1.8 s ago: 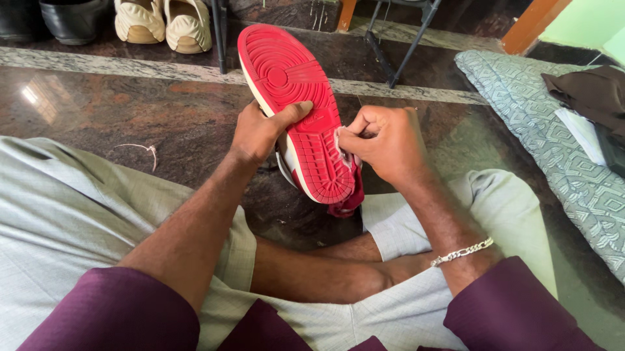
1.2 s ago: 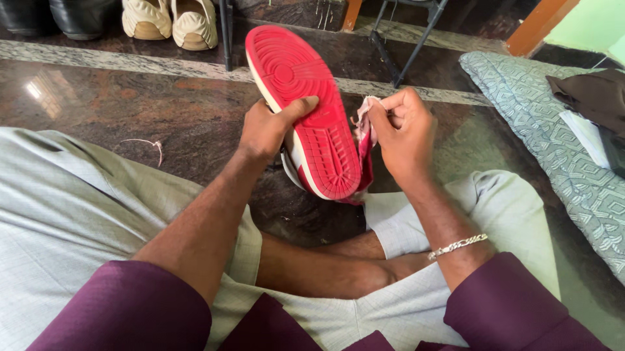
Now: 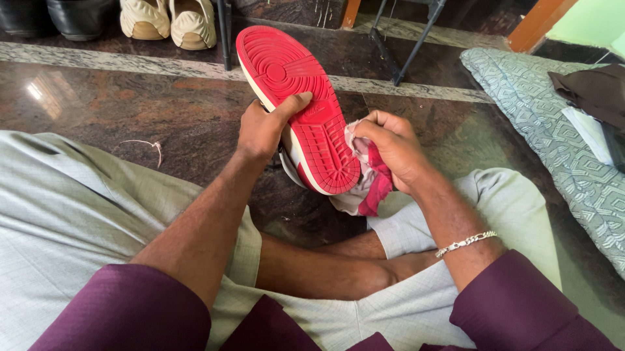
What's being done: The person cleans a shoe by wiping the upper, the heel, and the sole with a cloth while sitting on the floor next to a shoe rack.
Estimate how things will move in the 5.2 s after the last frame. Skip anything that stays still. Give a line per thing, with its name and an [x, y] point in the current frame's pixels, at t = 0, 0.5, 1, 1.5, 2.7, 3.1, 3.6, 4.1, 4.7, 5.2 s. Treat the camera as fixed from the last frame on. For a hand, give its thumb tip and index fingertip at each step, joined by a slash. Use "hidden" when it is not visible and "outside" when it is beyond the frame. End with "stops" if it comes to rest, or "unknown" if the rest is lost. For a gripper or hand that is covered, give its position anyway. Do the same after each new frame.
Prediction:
red, white and black high-top sneaker: [300, 112] [301, 112] [299, 111] [301, 112] [306, 111] [306, 111] [303, 109] [309, 132] [345, 129] [364, 119]
red and white cleaning cloth: [369, 174] [366, 171] [366, 166] [365, 165] [369, 182] [366, 182] [368, 168] [357, 182] [363, 182] [362, 179]
left hand: [304, 98]/[299, 95] [309, 100]/[303, 98] [307, 100]/[301, 100] [308, 100]/[302, 101] [315, 102]/[303, 103] [316, 103]/[306, 104] [312, 100]/[302, 100] [295, 96]/[308, 105] [299, 96]/[298, 116] [319, 118]/[295, 92]
right hand: [354, 128]/[356, 131] [352, 124]/[356, 134] [355, 121]/[354, 125] [350, 123]/[354, 124] [353, 115]/[353, 137] [360, 114]/[361, 137] [365, 117]/[357, 117] [353, 106]/[329, 116] [375, 111]/[359, 115] [388, 106]/[381, 103]

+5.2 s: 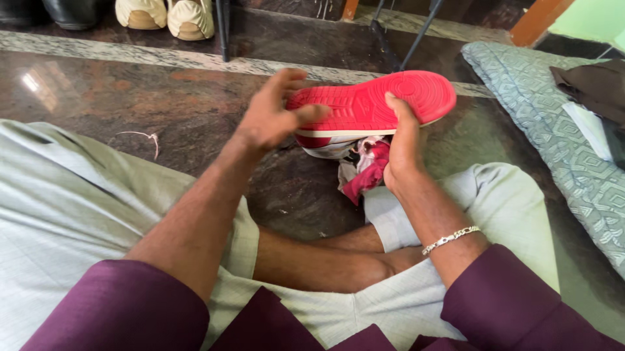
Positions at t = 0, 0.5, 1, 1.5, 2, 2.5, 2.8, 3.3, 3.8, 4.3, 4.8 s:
red, white and black high-top sneaker: [366, 109] [374, 102] [372, 102] [371, 101] [371, 100] [366, 106] [363, 108] [368, 103] [353, 112] [328, 84] [331, 84]
red and white cleaning cloth: [363, 170] [363, 165] [362, 165] [359, 165] [361, 165] [362, 166] [360, 167] [361, 165] [359, 170] [352, 164] [358, 166]
left hand: [321, 107]/[298, 80] [342, 132]/[324, 75] [341, 133]/[324, 73] [343, 130]/[323, 74] [335, 127]/[320, 79] [304, 86]/[313, 82] [310, 84]/[314, 85] [331, 106]/[302, 94] [331, 124]/[320, 113] [323, 100]/[326, 112] [322, 105]/[303, 100]
right hand: [391, 97]/[384, 93] [394, 93]/[388, 86] [393, 92]/[388, 87] [392, 92]/[389, 86] [388, 92]/[386, 86] [395, 97]/[388, 92] [394, 96]/[385, 93] [402, 94]/[393, 88] [380, 92]/[366, 85] [346, 114]/[341, 94] [348, 120]/[341, 110]

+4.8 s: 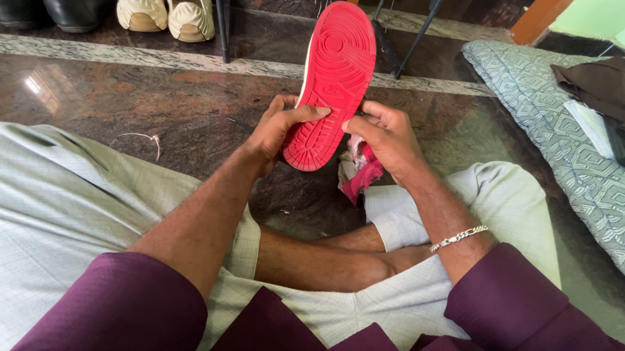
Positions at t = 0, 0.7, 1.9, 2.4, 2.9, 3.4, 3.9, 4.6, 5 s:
red, white and black high-top sneaker: [330, 88] [330, 88] [334, 85] [307, 97] [291, 103] [295, 108] [307, 102] [309, 119] [311, 119]
red and white cleaning cloth: [358, 170] [360, 173] [358, 171] [354, 163] [346, 149] [344, 172] [354, 169] [320, 128] [334, 121]
left hand: [321, 109]/[303, 105] [324, 115]/[302, 104] [324, 115]/[304, 98] [299, 84]/[327, 99] [284, 73]/[307, 85] [280, 73]/[312, 89] [294, 76]/[309, 79] [303, 87]/[327, 114] [304, 88]/[316, 102]
right hand: [348, 123]/[341, 114] [347, 123]/[345, 122] [354, 123]/[348, 128] [351, 117]/[340, 115] [348, 116]/[347, 104] [323, 138]/[319, 131] [331, 127]/[327, 118] [320, 118]/[347, 77] [347, 109]/[352, 110]

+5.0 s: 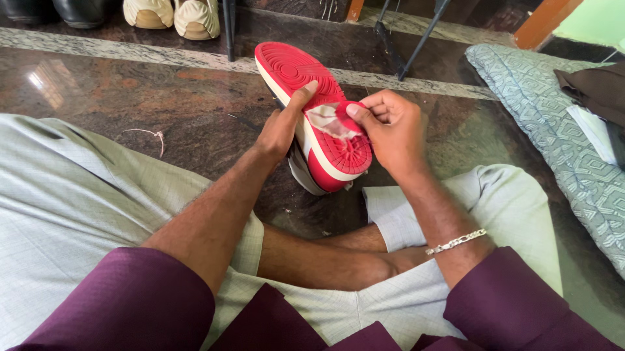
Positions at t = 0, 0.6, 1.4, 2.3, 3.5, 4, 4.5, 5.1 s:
red, white and black high-top sneaker: [314, 117] [311, 116] [315, 116] [279, 86] [315, 153] [315, 159] [317, 165] [323, 160]
red and white cleaning cloth: [338, 120] [318, 133] [323, 122] [323, 129] [329, 126] [304, 134] [320, 121] [349, 96]
left hand: [308, 86]/[320, 100] [305, 93]/[320, 86] [312, 98]/[322, 92] [287, 78]/[280, 73] [292, 101]/[318, 119] [301, 83]/[325, 111] [294, 77]/[340, 97] [304, 75]/[344, 90]
right hand: [351, 108]/[356, 109] [310, 133]/[312, 104] [325, 121]/[324, 104] [328, 121]/[326, 104] [332, 118]/[330, 97] [303, 144]/[306, 123] [323, 125]/[325, 105] [346, 98]/[345, 82]

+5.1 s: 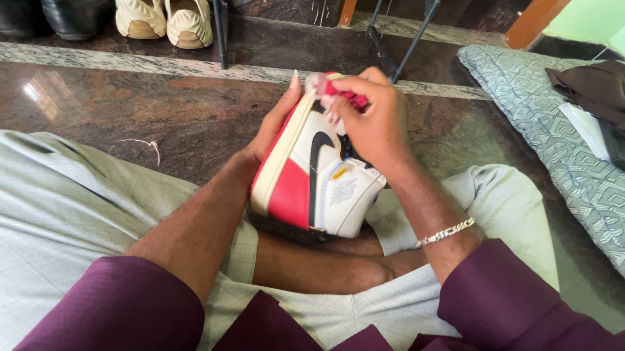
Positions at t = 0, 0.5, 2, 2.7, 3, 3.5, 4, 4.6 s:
red, white and black high-top sneaker: [312, 164] [308, 174] [311, 148] [309, 139] [287, 120] [277, 111] [296, 123] [275, 113]
red and white cleaning cloth: [336, 99] [328, 105] [345, 113] [339, 80] [333, 100] [345, 156] [326, 66] [335, 133]
left hand: [290, 81]/[331, 94] [313, 113]/[334, 129] [284, 76]/[315, 98] [269, 68]/[310, 79] [227, 72]/[282, 78] [219, 68]/[274, 69] [240, 72]/[289, 76] [209, 74]/[254, 69]
right hand: [332, 102]/[331, 86] [326, 110]/[324, 91] [347, 119]/[343, 109] [333, 84]/[329, 76] [323, 120]/[319, 110] [348, 150]/[336, 138] [321, 81]/[318, 72] [330, 130]/[320, 113]

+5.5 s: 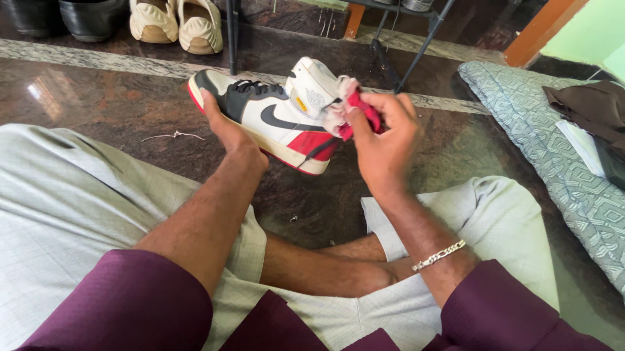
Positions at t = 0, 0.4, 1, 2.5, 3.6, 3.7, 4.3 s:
red, white and black high-top sneaker: [275, 117] [278, 118] [294, 126] [324, 157] [309, 169] [306, 171] [305, 184]
red and white cleaning cloth: [352, 109] [312, 128] [364, 102] [347, 115] [353, 154] [364, 154] [364, 154]
left hand: [203, 94]/[236, 90] [219, 84]/[254, 84] [230, 79]/[259, 84] [288, 87]/[320, 104] [275, 114]/[290, 130] [271, 119]/[283, 136] [271, 128]/[266, 125]
right hand: [349, 107]/[358, 98] [308, 129]/[309, 112] [366, 104]/[368, 94] [344, 124]/[339, 113] [357, 151]/[359, 135] [354, 132]/[355, 123] [346, 138]/[336, 140]

